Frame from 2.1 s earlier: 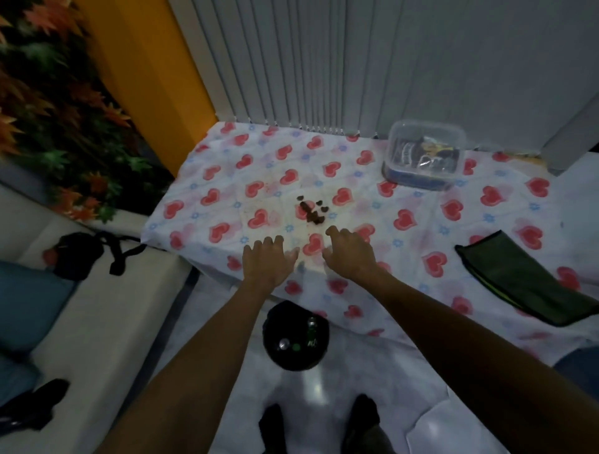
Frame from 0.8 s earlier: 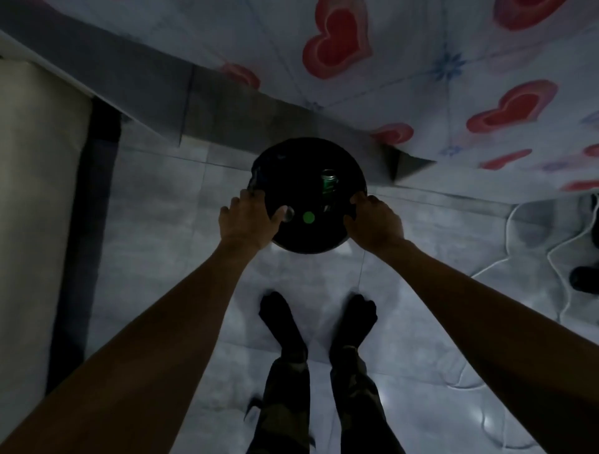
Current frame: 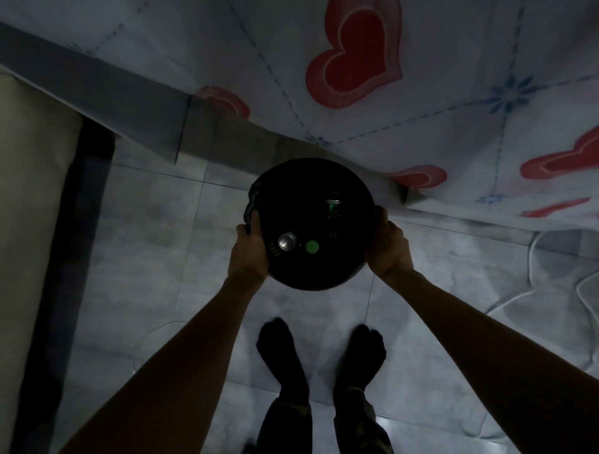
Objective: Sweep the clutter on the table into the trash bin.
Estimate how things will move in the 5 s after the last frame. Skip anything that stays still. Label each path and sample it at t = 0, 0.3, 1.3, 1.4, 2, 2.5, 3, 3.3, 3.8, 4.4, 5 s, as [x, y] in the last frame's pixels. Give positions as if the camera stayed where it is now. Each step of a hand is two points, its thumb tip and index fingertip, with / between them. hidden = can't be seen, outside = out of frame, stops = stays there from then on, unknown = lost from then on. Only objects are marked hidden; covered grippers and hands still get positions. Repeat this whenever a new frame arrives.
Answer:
right hand: [365, 233]/[374, 212] [372, 243]/[381, 220] unknown

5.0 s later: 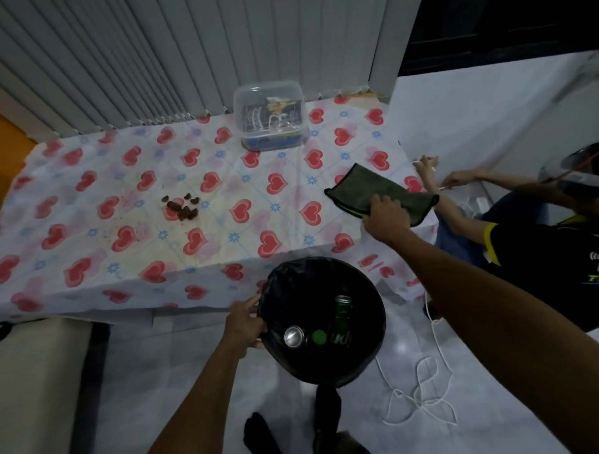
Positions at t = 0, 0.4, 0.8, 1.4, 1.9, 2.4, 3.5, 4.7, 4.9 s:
round black trash bin: [322, 320] [324, 315] [323, 312] [255, 346] [175, 361] [180, 322] [180, 312] [190, 333] [192, 338]
green and dark gray rag: [379, 195] [379, 195] [378, 194] [284, 219] [216, 198] [200, 196] [186, 234] [169, 302] [171, 305]
left hand: [265, 326]/[269, 293] [266, 327]/[269, 293] [263, 325]/[268, 290] [187, 374]/[195, 330] [107, 392]/[116, 355] [121, 361]/[123, 329] [123, 341]/[126, 310] [133, 359]/[137, 325] [136, 362]/[139, 329]
right hand: [366, 216]/[375, 202] [371, 212]/[373, 197] [372, 205]/[372, 196] [277, 204]/[278, 196] [202, 170]/[212, 166] [168, 188]/[175, 182] [158, 246]/[155, 243] [152, 283]/[142, 278] [157, 285]/[149, 278]

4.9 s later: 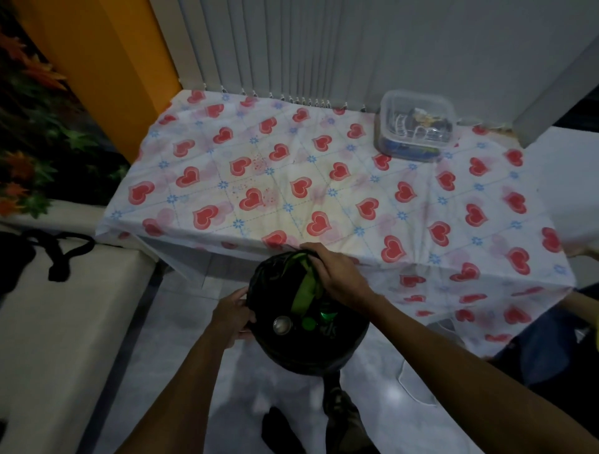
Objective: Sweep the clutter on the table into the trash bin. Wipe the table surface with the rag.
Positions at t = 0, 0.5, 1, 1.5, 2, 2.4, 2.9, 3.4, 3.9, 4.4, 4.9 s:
round black trash bin: [307, 316] [308, 325] [312, 317] [306, 322] [298, 320] [296, 321] stops
green and dark gray rag: [299, 278] [312, 279] [323, 303] [326, 321] [318, 321] [316, 321] [310, 314] [309, 297] [314, 231] [303, 200] [289, 169]
left hand: [252, 321]/[257, 290] [258, 335]/[257, 305] [278, 336]/[271, 313] [278, 333]/[271, 314] [269, 331]/[264, 312] [276, 328]/[265, 315] [285, 314]/[264, 299] [271, 277]/[254, 268] [268, 226]/[237, 196] [248, 207]/[218, 186] [231, 199]/[215, 185]
right hand: [312, 255]/[302, 245] [332, 253]/[322, 246] [339, 286]/[332, 282] [341, 310]/[337, 312] [331, 311]/[331, 316] [328, 312]/[326, 316] [318, 301]/[316, 300] [319, 276]/[311, 280] [330, 187]/[321, 193] [323, 136]/[315, 143] [282, 128]/[281, 137]

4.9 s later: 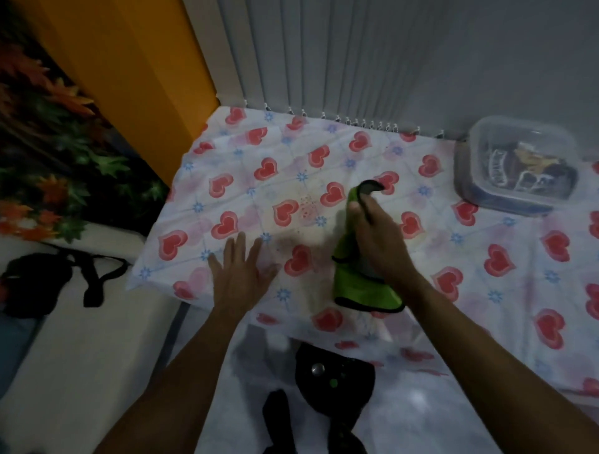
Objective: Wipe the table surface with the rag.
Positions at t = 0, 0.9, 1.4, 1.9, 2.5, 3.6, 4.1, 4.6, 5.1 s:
green and dark gray rag: [360, 257] [323, 255] [336, 222] [298, 246] [356, 190] [407, 176] [329, 196] [356, 182] [374, 166]
left hand: [276, 265]/[256, 241] [278, 274]/[255, 241] [275, 269]/[259, 242] [279, 271]/[253, 245] [280, 272]/[254, 247] [279, 267]/[252, 248] [280, 244]/[258, 239] [320, 221]/[303, 197] [318, 223]/[302, 199]
right hand: [354, 202]/[349, 207] [299, 257]/[293, 239] [325, 228]/[333, 208] [291, 260]/[276, 242] [341, 199]/[342, 184] [409, 178]/[422, 163] [317, 205]/[312, 189] [353, 179]/[353, 167] [374, 162]/[376, 149]

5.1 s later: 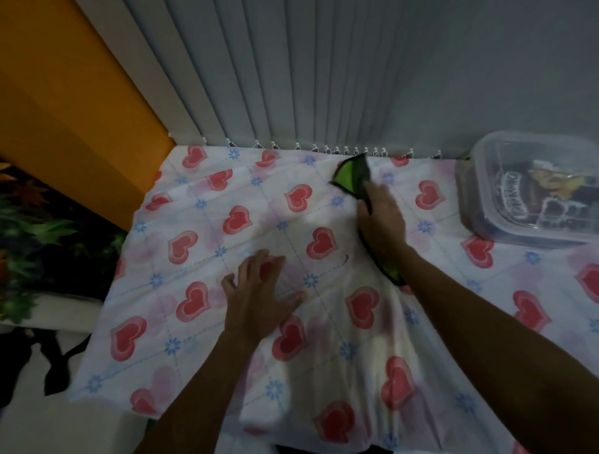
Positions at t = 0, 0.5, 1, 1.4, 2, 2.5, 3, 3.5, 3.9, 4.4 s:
green and dark gray rag: [365, 206] [391, 205] [324, 217] [305, 217] [384, 224] [451, 288] [359, 320] [456, 317] [330, 326] [256, 330]
left hand: [304, 293]/[281, 258] [305, 293]/[282, 259] [302, 293]/[280, 263] [302, 293]/[281, 261] [302, 295]/[281, 259] [302, 298]/[282, 264] [308, 342]/[287, 302] [300, 375]/[265, 317] [266, 399]/[228, 324] [224, 404]/[190, 325]
right hand: [363, 202]/[364, 185] [389, 198]/[385, 177] [286, 213]/[278, 195] [290, 223]/[280, 211] [355, 238]/[353, 219] [436, 313]/[435, 283] [340, 364]/[322, 330] [445, 352]/[434, 312] [296, 354]/[286, 321] [217, 380]/[207, 342]

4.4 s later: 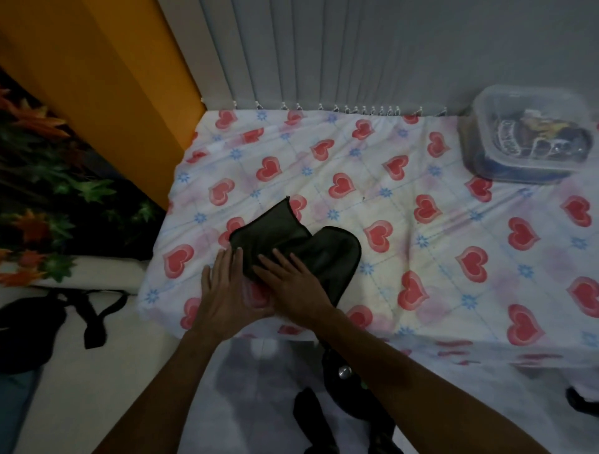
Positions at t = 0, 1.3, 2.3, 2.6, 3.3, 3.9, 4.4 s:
green and dark gray rag: [298, 255] [302, 302] [596, 286] outside outside outside outside
left hand: [279, 306]/[240, 252] [294, 264]/[286, 271] outside outside outside outside [593, 307]/[554, 307]
right hand: [267, 295]/[256, 265] [302, 251]/[292, 248] outside outside outside outside outside

